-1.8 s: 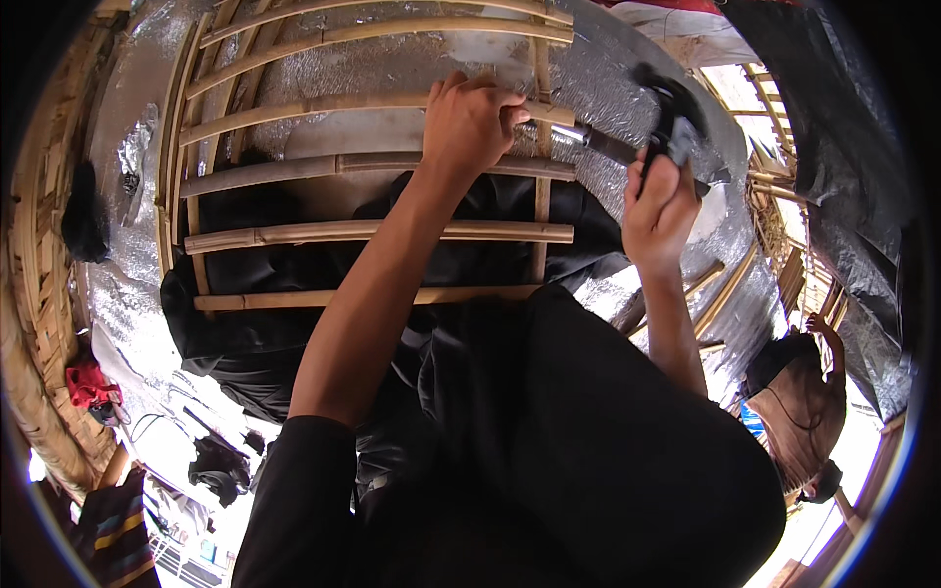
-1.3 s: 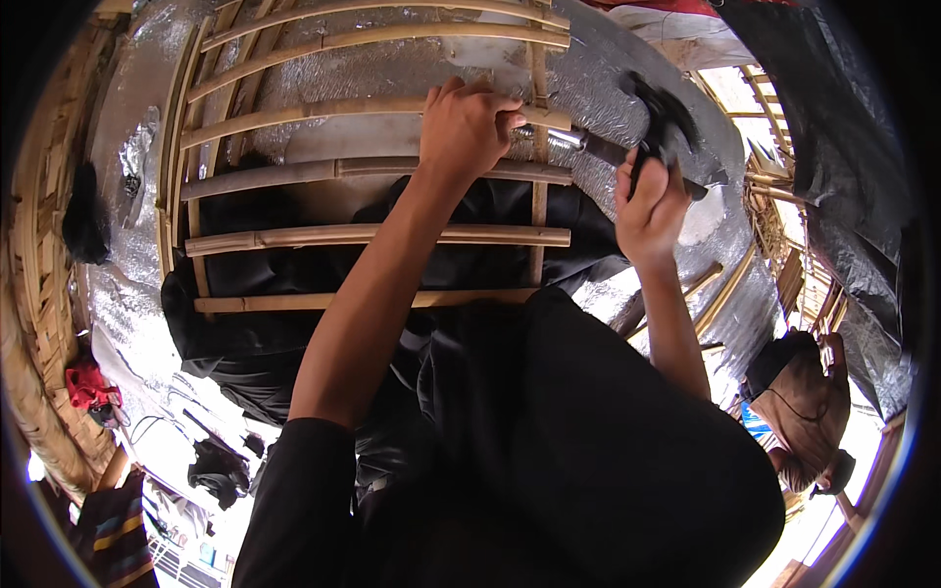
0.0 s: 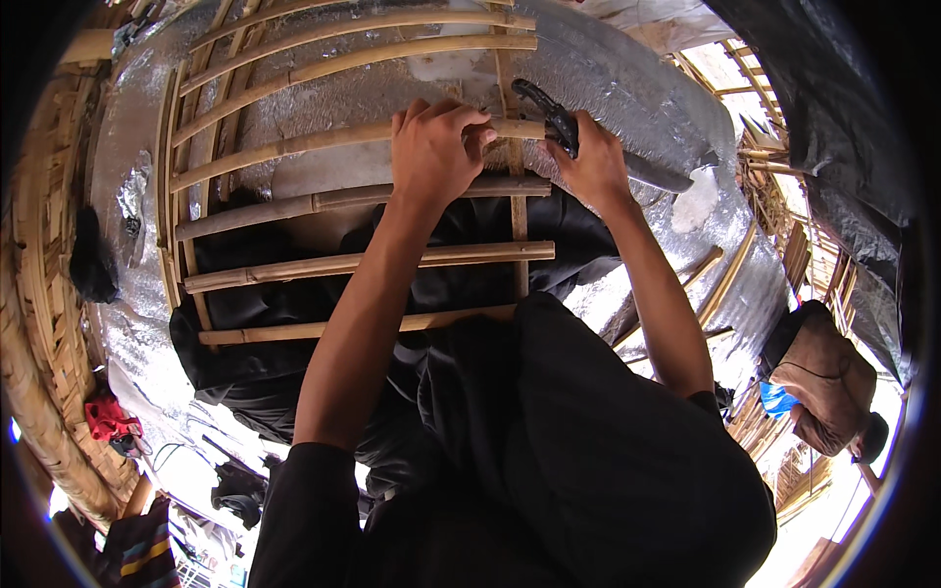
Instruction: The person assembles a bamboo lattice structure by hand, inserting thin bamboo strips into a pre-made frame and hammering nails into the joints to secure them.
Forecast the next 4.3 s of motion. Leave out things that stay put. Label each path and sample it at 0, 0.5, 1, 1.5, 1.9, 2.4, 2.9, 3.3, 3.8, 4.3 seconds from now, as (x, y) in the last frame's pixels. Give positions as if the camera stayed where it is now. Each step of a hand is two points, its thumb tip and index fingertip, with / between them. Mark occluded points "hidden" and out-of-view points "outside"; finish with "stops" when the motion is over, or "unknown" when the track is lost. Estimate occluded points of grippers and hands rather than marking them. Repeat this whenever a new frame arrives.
black claw hammer: (560, 123) (616, 135) (619, 137) (554, 148) (572, 151) (554, 150) (553, 149) (624, 174) (651, 224) (651, 224)
left hand: (488, 132)/(485, 118) (491, 126)/(486, 117) (488, 131)/(487, 123) (485, 133)/(483, 120) (487, 127)/(485, 120) (484, 125)/(481, 119) (487, 130)/(487, 120) (489, 132)/(486, 121) (274, 166)/(256, 149) (178, 196)/(186, 216)
right hand: (544, 137)/(572, 128) (587, 165)/(597, 162) (576, 161)/(589, 156) (558, 171)/(575, 161) (565, 160)/(577, 152) (565, 160)/(584, 154) (551, 165)/(570, 157) (610, 189)/(624, 177) (560, 176)/(569, 168) (517, 180)/(515, 178)

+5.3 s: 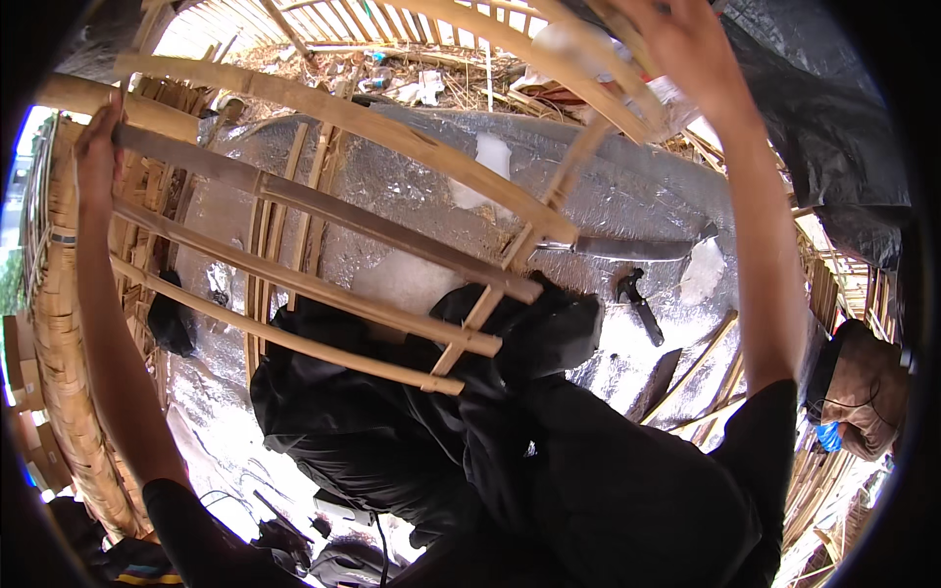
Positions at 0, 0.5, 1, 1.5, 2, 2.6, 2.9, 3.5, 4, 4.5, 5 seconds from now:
bamboo lattice frame: (375, 140) (454, 92) (582, 105) (490, 137) (431, 146) (480, 128) (559, 156) (571, 193) stops
right hand: outside (723, 43)/(716, 58) (771, 95)/(763, 101) (635, 234)/(611, 259) (703, 168)/(698, 174) (633, 147)/(657, 155) (682, 240)/(692, 254) (675, 275)/(688, 284) (673, 272)/(692, 273) (673, 269)/(680, 277) (676, 265)/(681, 274)

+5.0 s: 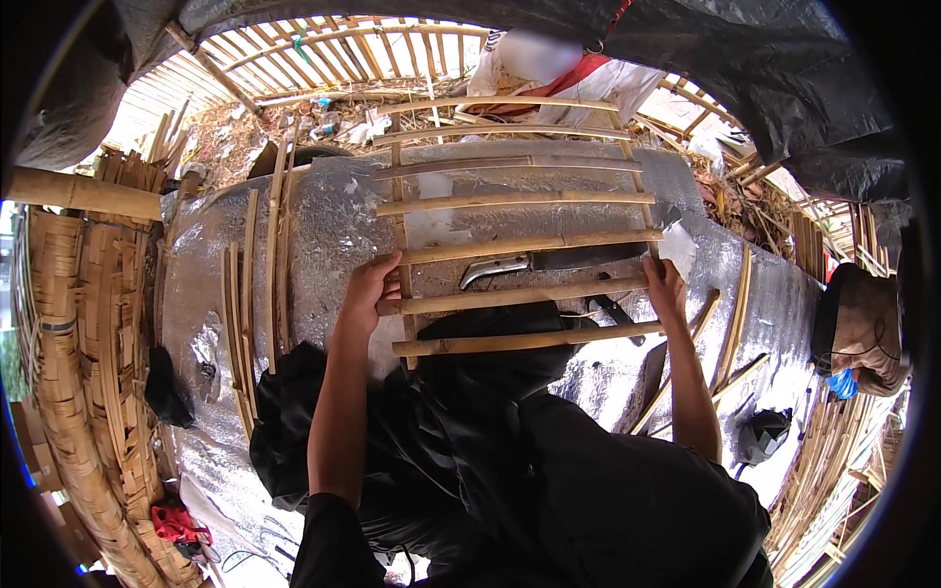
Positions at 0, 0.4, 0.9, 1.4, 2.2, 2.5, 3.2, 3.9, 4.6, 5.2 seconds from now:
bamboo lattice frame: (525, 207) (526, 208) (520, 209) (524, 212) (523, 211) (518, 212) (522, 212) (520, 210) (525, 210) (510, 235)
machete with metal handle: (557, 259) (557, 259) (557, 259) (557, 259) (557, 259) (557, 259) (557, 259) (556, 264) (462, 267) (387, 230)
left hand: (396, 252)/(399, 261) (403, 256)/(402, 260) (392, 258)/(397, 266) (390, 263)/(399, 269) (401, 301)/(410, 303) (412, 326)/(414, 326) (389, 312)/(395, 303) (412, 296)/(405, 282) (415, 312)/(397, 291) (397, 253)/(367, 222)
right hand: (645, 258)/(654, 266) (647, 257)/(653, 265) (645, 256)/(663, 246) (565, 368)/(570, 361) (512, 457)/(512, 444) (500, 371)/(507, 351) (509, 308)/(509, 299) (512, 276)/(518, 272) (424, 279)/(437, 251) (365, 210)/(395, 217)

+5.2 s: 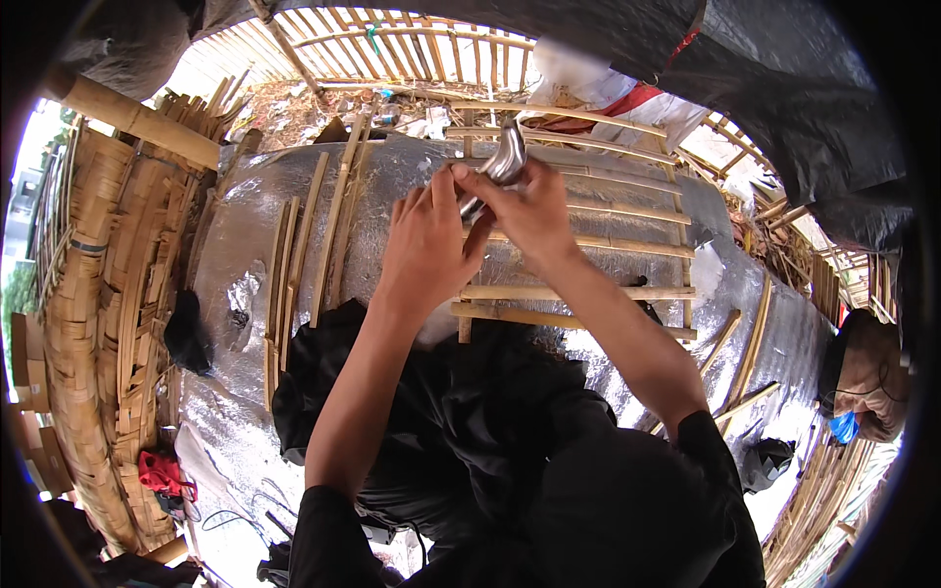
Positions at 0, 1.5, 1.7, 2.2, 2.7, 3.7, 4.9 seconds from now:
machete with metal handle: (485, 188) (415, 228) (416, 226) (425, 267) stops
left hand: (482, 214)/(461, 183) (421, 232)/(406, 220) (422, 227)/(406, 203) (419, 237)/(413, 221) (462, 279)/(454, 276) (414, 285)/(400, 291) (477, 265)/(448, 218)
right hand: (463, 171)/(482, 186) (693, 262)/(684, 281) (708, 269)/(689, 293) (703, 272)/(685, 295) (689, 266)/(704, 273) (564, 249)/(538, 222) (557, 260)/(533, 237)

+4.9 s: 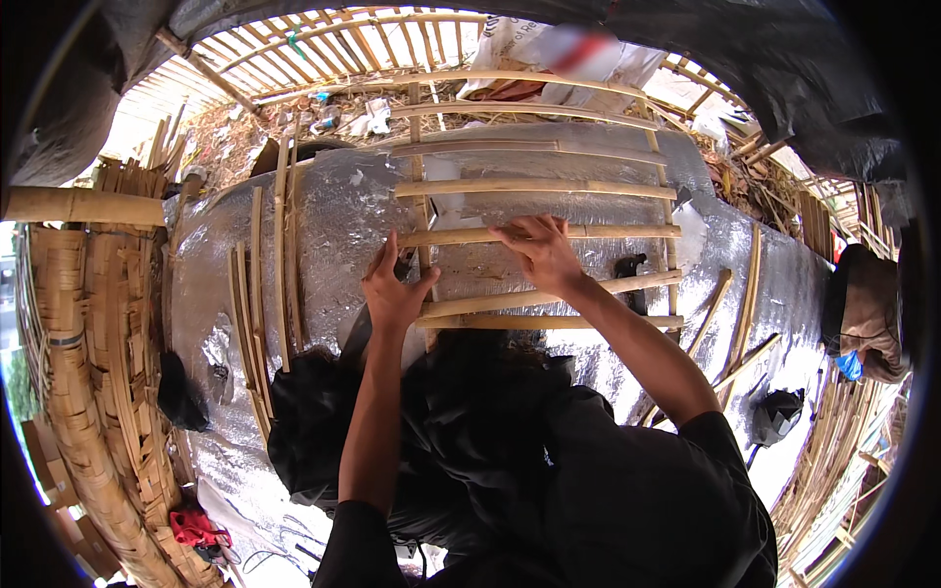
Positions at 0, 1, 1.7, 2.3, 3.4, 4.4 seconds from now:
machete with metal handle: (382, 290) (384, 296) (402, 279) (396, 283) (401, 283) (349, 321)
left hand: (434, 273)/(393, 229) (432, 272)/(390, 231) (422, 270)/(386, 231) (407, 270)/(388, 226) (417, 283)/(391, 227) (438, 270)/(396, 230)
right hand: (521, 248)/(489, 231) (511, 309)/(505, 288) (502, 343)/(497, 322) (511, 349)/(496, 330) (512, 288)/(505, 266) (442, 250)/(437, 241)

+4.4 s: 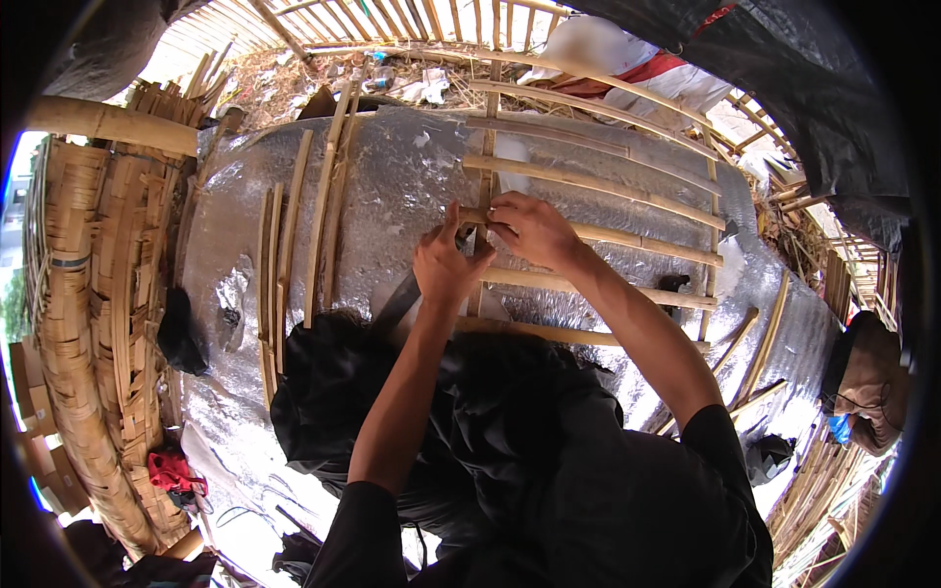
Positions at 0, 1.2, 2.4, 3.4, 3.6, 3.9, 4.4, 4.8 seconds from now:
left hand: (488, 250)/(453, 201) (441, 249)/(421, 229) (333, 264)/(329, 257) (483, 222)/(485, 217) (483, 221)/(485, 217) (486, 219)/(484, 218) (467, 234)/(463, 227) (478, 237)/(471, 230)
right hand: (497, 230)/(494, 220) (494, 232)/(492, 227) (495, 236)/(494, 229) (500, 239)/(497, 232) (505, 227)/(505, 213) (507, 231)/(495, 214) (506, 229)/(497, 216) (503, 207)/(504, 200)

